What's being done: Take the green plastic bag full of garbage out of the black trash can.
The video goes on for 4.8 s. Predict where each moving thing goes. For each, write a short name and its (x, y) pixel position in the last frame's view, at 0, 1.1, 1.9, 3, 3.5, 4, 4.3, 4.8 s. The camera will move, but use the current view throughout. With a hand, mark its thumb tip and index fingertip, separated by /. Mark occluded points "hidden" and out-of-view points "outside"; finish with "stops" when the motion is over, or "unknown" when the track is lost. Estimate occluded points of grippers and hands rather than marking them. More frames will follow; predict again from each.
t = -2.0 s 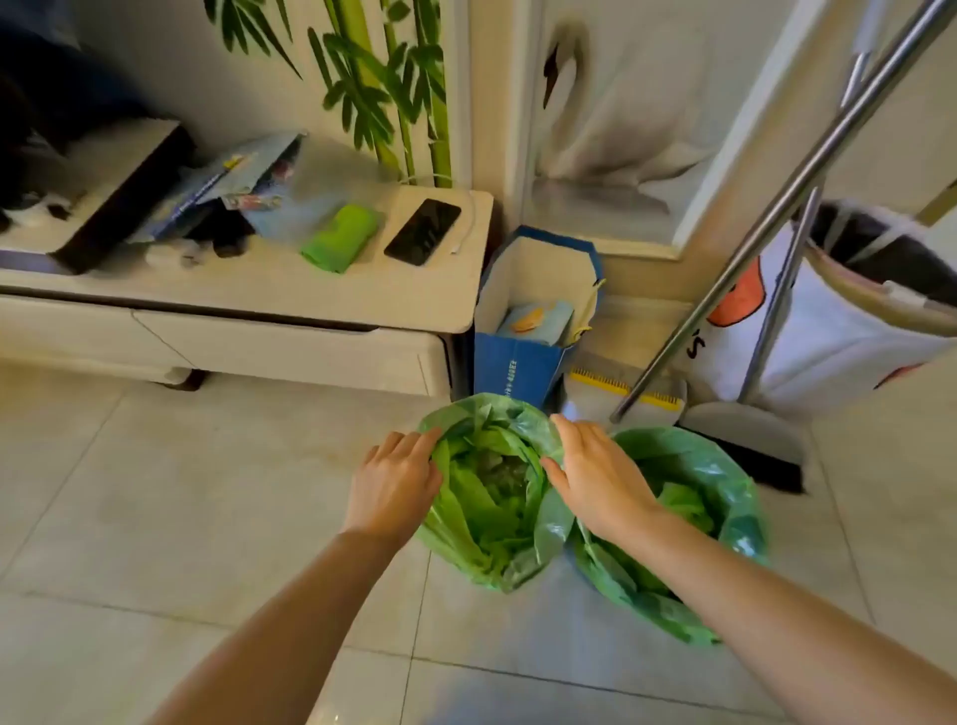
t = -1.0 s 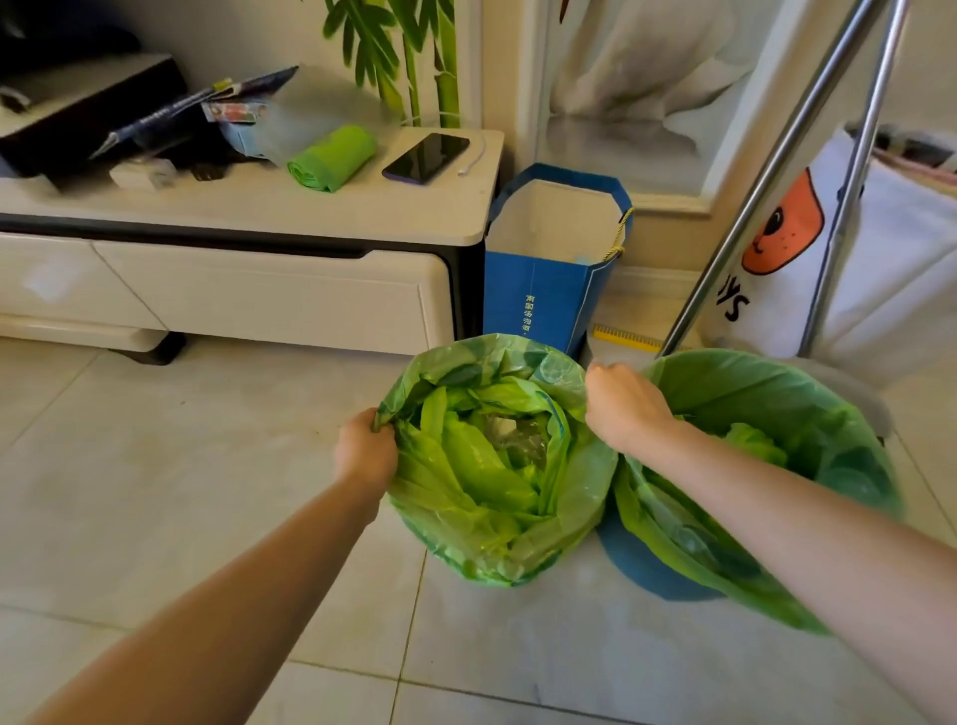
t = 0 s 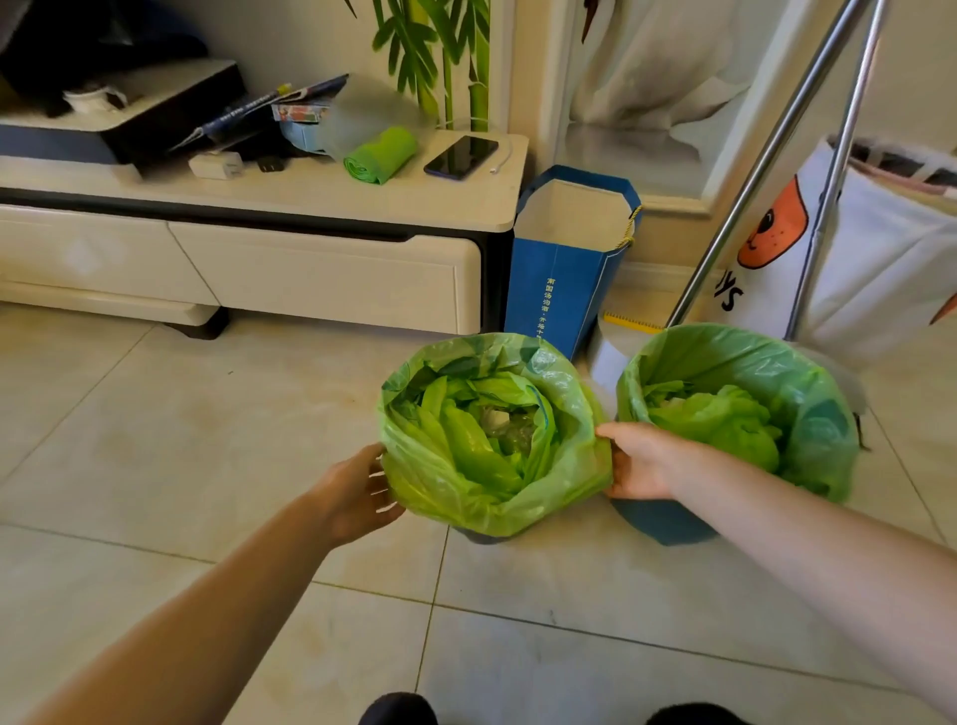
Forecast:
light green drawstring garbage bag: (493, 433) (489, 431) (477, 459) (466, 350) (561, 523) (505, 586) (482, 540) (474, 569)
left hand: (393, 452)/(403, 468) (369, 342)/(367, 337) (354, 450)/(326, 456) (271, 152)/(294, 119) (215, 45)/(274, 21) (356, 406)/(384, 401) (328, 409)/(354, 398) (303, 510)/(322, 505)
right hand: (591, 441)/(578, 446) (586, 388)/(582, 384) (608, 442)/(619, 446) (704, 132)/(737, 127) outside (731, 399)/(690, 412) (708, 396)/(687, 374) (694, 467)/(677, 462)

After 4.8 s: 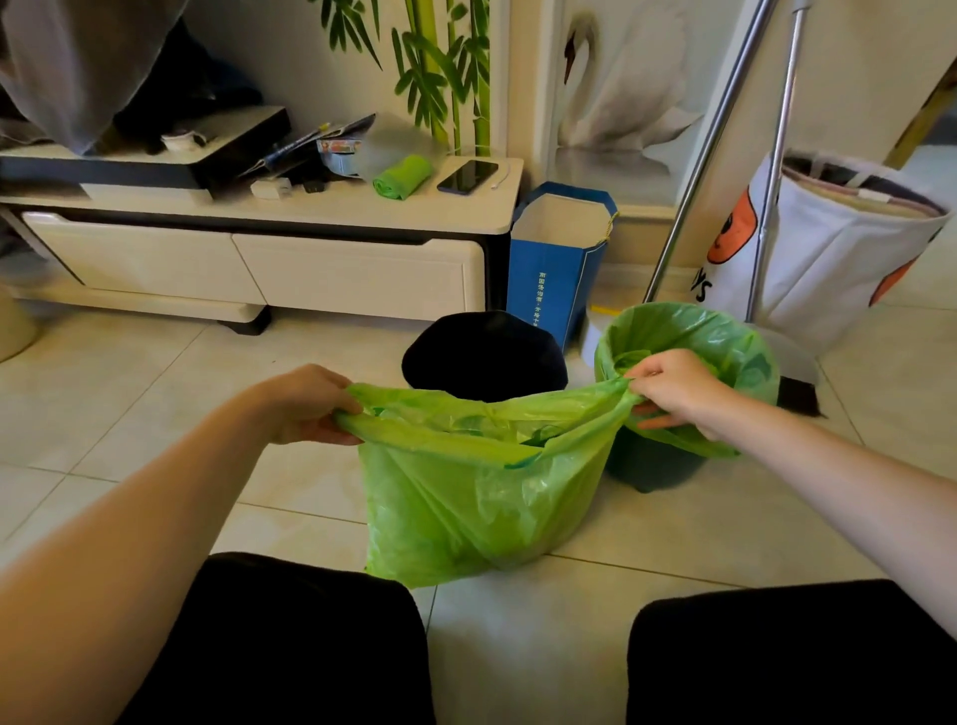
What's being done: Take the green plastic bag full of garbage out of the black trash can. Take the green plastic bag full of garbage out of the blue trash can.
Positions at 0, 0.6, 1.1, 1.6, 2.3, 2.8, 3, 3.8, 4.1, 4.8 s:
light green drawstring garbage bag: (478, 478) (481, 483) (472, 474) (475, 478) (493, 491) stops
green drawstring garbage bag with lime print: (691, 359) (691, 359) (691, 359) (691, 359) (691, 359) (695, 368) (700, 362) (722, 321) (755, 276) (924, 275)
left hand: (358, 413)/(370, 412) (374, 420)/(386, 420) (346, 391)/(354, 387) (391, 384)/(398, 369) (608, 361)/(606, 357) (603, 358)/(600, 364) (609, 354)/(601, 356) (600, 241)/(606, 240) (622, 161)/(626, 160) outside
right hand: (633, 384)/(621, 382) (587, 420)/(588, 400) (612, 415)/(611, 417) (618, 381)/(612, 378) (757, 365)/(749, 368) (753, 376)/(753, 387) (759, 359)/(757, 368) (804, 274)/(802, 272) (878, 168)/(847, 161) outside

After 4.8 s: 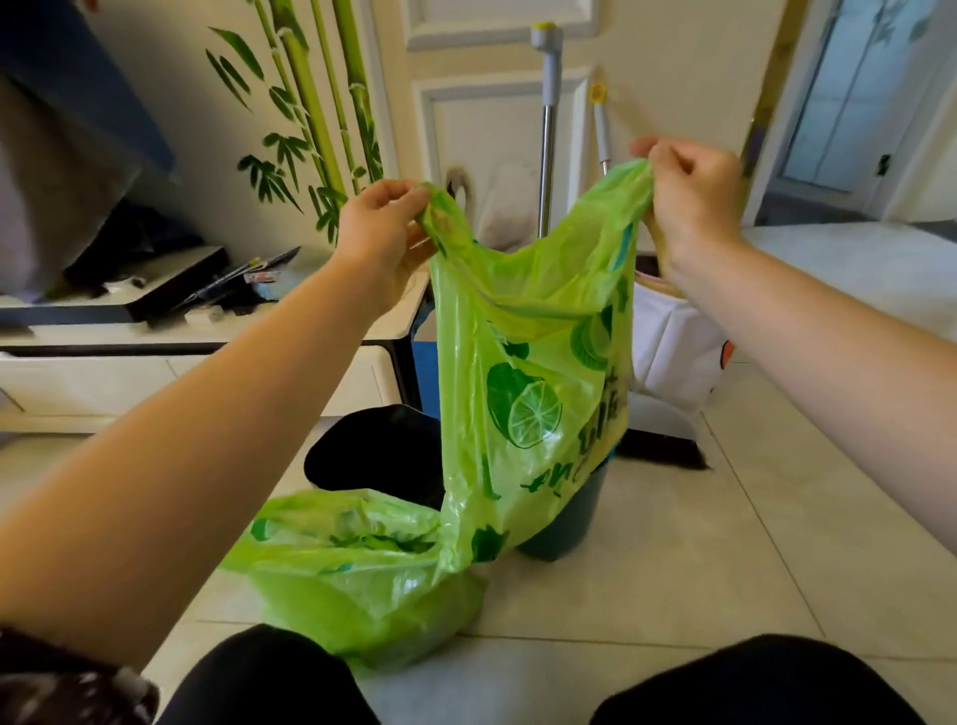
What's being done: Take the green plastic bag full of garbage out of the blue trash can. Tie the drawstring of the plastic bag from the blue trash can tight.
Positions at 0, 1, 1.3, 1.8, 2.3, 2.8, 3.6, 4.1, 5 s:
green drawstring garbage bag with lime print: (531, 381) (534, 584) (528, 590) (533, 589) (528, 589) (521, 585) (512, 592) (509, 601) (516, 621)
left hand: (427, 197)/(431, 196) (419, 482)/(423, 487) (418, 514)/(415, 531) (485, 480)/(469, 475) (480, 481)/(486, 476) (479, 465)/(478, 468) (470, 360)/(476, 365) (511, 406)/(523, 394) (583, 522)/(576, 468)
right hand: (658, 157)/(627, 157) (647, 466)/(626, 481) (635, 503)/(622, 516) (628, 552)/(624, 497) (614, 560)/(613, 547) (607, 494)/(608, 508) (636, 398)/(611, 385) (561, 400)/(553, 389) (546, 404)/(529, 403)

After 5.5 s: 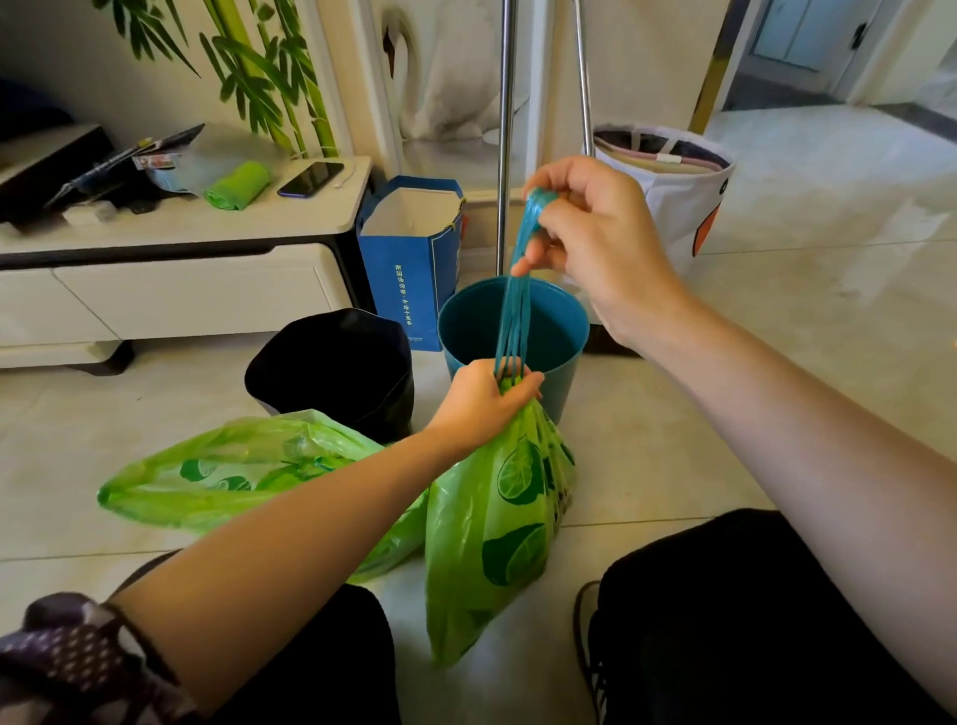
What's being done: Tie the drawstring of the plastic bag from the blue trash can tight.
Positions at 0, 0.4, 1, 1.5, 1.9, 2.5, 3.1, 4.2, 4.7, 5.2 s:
green drawstring garbage bag with lime print: (493, 516) (489, 543) (507, 533) (497, 524) (499, 538) (494, 531) (494, 534) (493, 537) (493, 540) (500, 525)
left hand: (539, 370)/(537, 389) (532, 399)/(534, 426) (516, 404)/(511, 407) (486, 375)/(490, 388) (506, 407)/(503, 421) (503, 388)/(501, 414) (496, 411)/(504, 409) (478, 404)/(480, 397) (490, 409)/(476, 399) (487, 407)/(481, 407)
right hand: (542, 204)/(521, 197) (546, 214)/(527, 207) (541, 242)/(530, 238) (560, 275)/(554, 298) (517, 264)/(499, 271) (504, 364)/(517, 328) (513, 357)/(511, 398) (489, 415)/(489, 416) (493, 417)/(488, 410) (507, 388)/(507, 386)

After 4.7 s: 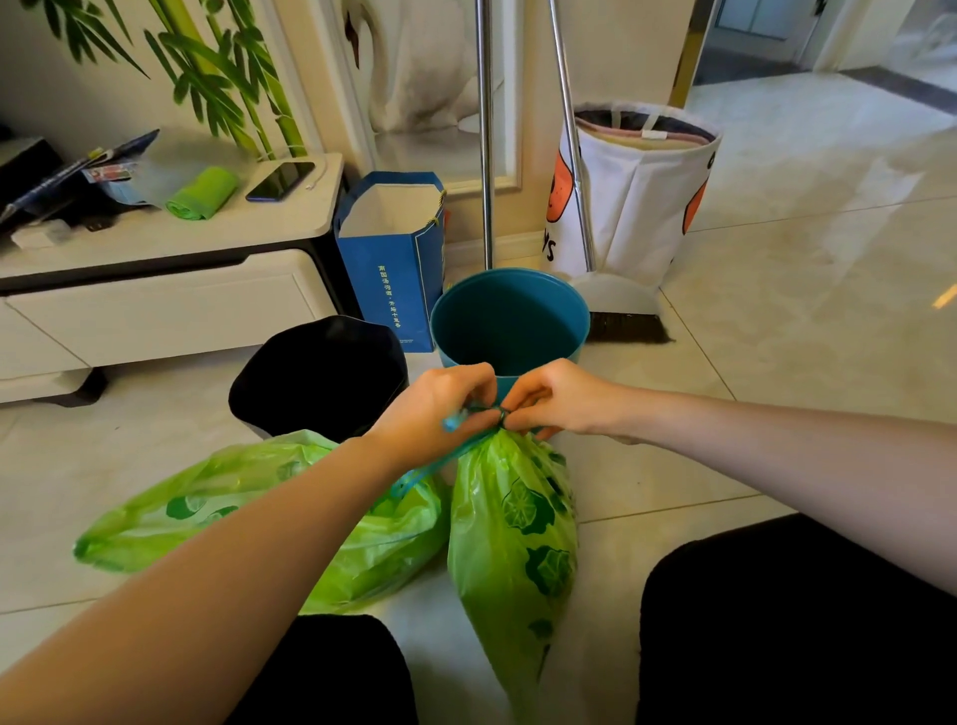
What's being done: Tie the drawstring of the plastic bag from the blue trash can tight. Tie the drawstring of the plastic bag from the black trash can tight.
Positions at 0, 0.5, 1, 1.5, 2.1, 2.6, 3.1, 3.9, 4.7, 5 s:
light green drawstring garbage bag: (366, 538) (366, 538) (366, 538) (366, 538) (366, 538) (366, 538) (257, 560) (231, 554) (224, 574) (220, 574)
left hand: (500, 415)/(484, 407) (496, 414)/(490, 414) (507, 385)/(503, 392) (482, 392)/(478, 411) (389, 427)/(380, 440) (343, 420)/(347, 409) (171, 493)/(173, 470) (93, 525)/(97, 521) (87, 535)/(86, 498) (222, 541)/(227, 501)
right hand: (503, 423)/(497, 416) (516, 392)/(516, 389) (513, 391)/(517, 383) (594, 344)/(574, 337) (631, 389)/(626, 397) (512, 382)/(500, 372) (391, 478)/(430, 467) (402, 458)/(412, 457) (397, 444)/(395, 421) (297, 431)/(307, 424)

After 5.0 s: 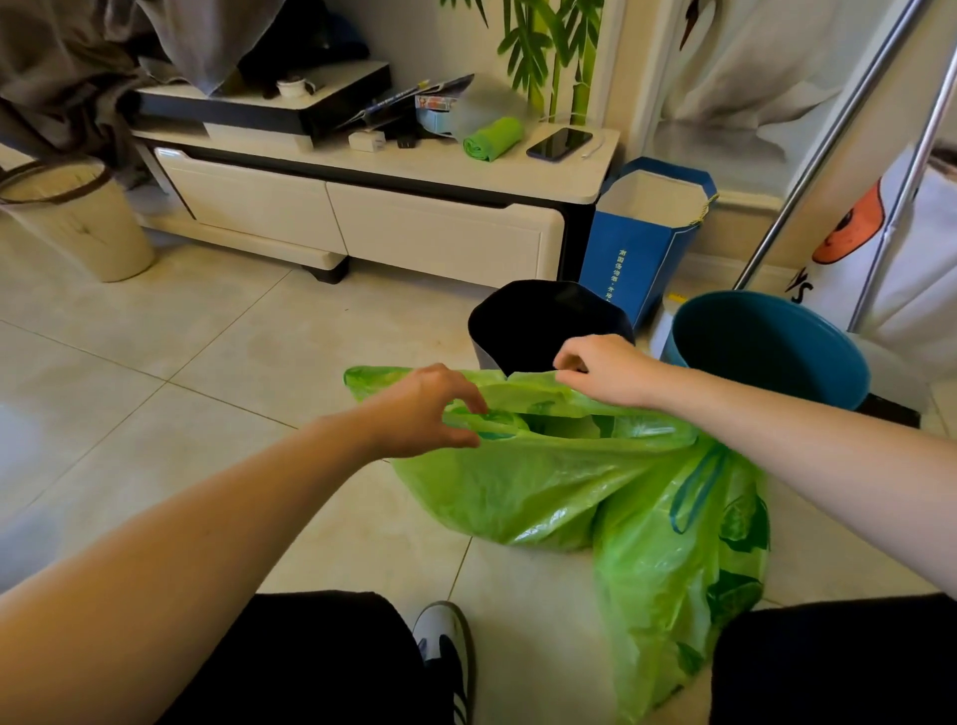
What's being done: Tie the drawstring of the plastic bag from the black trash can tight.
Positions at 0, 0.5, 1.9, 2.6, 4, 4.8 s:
light green drawstring garbage bag: (516, 463) (511, 470) (515, 462) (526, 440) (565, 461) (568, 454)
left hand: (479, 436)/(486, 406) (489, 449)/(490, 434) (487, 458)/(489, 444) (499, 362)/(490, 355) (593, 240)/(578, 220) (609, 335)/(599, 352)
right hand: (555, 372)/(556, 369) (500, 401)/(506, 399) (502, 366)/(495, 359) (536, 265)/(532, 268) (593, 274)/(590, 260) (620, 129)/(624, 113)

